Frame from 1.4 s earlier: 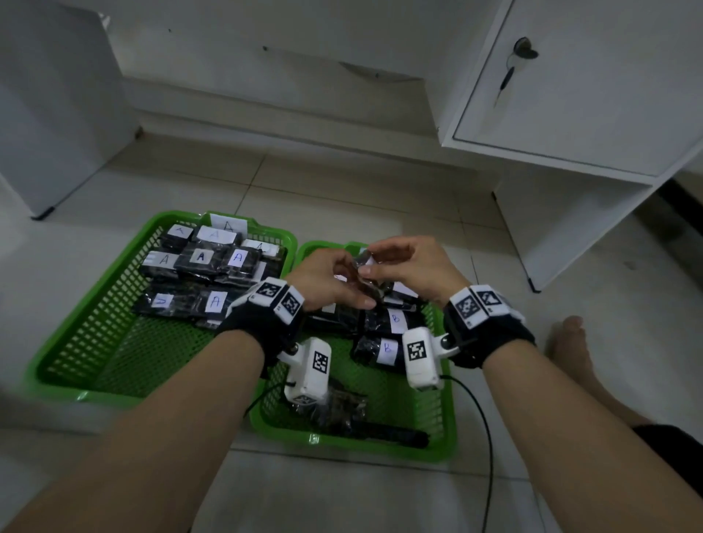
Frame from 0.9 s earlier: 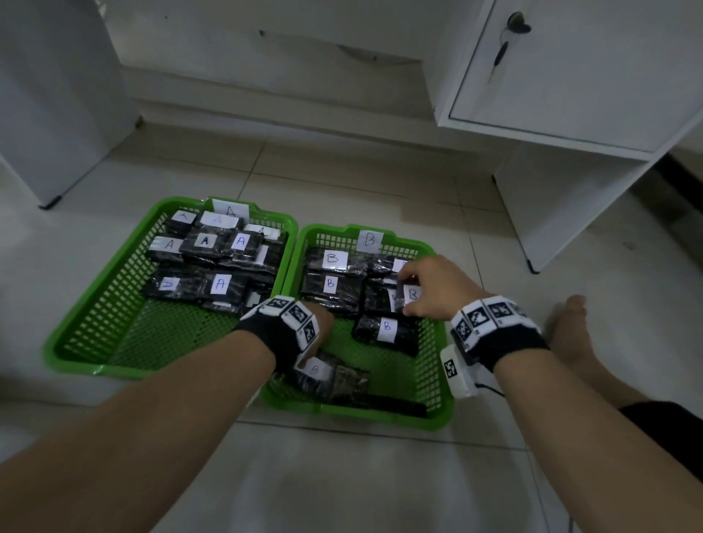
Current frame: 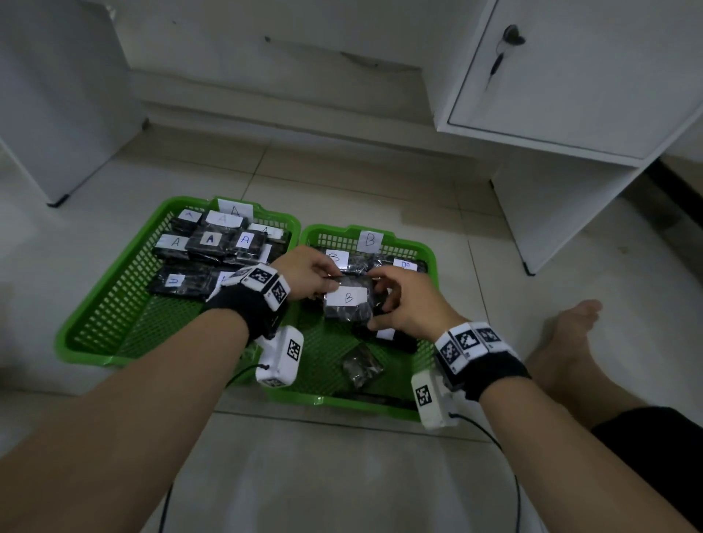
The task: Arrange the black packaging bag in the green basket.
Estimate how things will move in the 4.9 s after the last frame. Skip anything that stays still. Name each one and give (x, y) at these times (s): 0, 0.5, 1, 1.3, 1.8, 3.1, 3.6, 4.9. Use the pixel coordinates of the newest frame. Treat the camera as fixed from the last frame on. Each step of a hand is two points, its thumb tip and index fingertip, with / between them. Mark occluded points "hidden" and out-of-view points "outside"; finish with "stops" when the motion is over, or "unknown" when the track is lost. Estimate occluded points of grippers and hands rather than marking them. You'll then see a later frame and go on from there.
black bag with wide white B label: (348, 298) (373, 288) (377, 292) (376, 292) (368, 292) stops
small black bag with red B label: (361, 365) (361, 365) (361, 365) (361, 365) (369, 374) (347, 306) (330, 308) (305, 267)
long black bag with white label: (376, 399) (376, 399) (376, 399) (376, 399) (376, 399) (376, 399) (378, 392) (374, 266)
left hand: (339, 286)/(342, 280) (363, 276)/(358, 269) (370, 302)/(366, 285) (370, 301)/(371, 287) (360, 367)/(357, 364) (346, 290)/(354, 297) (321, 293)/(328, 298) (299, 268)/(295, 267)
right hand: (370, 327)/(370, 280) (404, 306)/(410, 286) (406, 311)/(411, 287) (407, 309)/(409, 291) (393, 346)/(396, 345) (383, 324)/(378, 326) (389, 381)/(385, 381) (375, 292)/(382, 272)

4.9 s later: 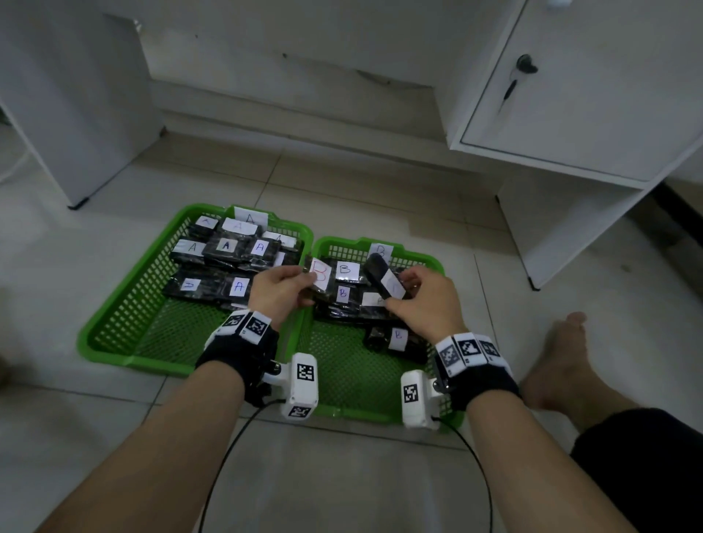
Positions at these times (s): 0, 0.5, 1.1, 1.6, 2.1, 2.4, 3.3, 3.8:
small black bag with red B label: (320, 277) (316, 274) (347, 291) (348, 294) (331, 328) (331, 328) (340, 290) (334, 286)
long black bag with white label: (386, 278) (350, 263) stops
left hand: (314, 277)/(308, 276) (309, 276)/(303, 275) (345, 289)/(327, 283) (337, 273)/(331, 271) (327, 315)/(332, 302) (308, 287)/(309, 262) (305, 280)/(297, 270) (305, 278)/(300, 268)
right hand: (386, 303)/(394, 284) (354, 273)/(359, 261) (412, 289)/(408, 279) (405, 295)/(408, 285) (389, 313)/(396, 288) (355, 322)/(351, 310) (344, 290)/(347, 281) (335, 308)/(344, 288)

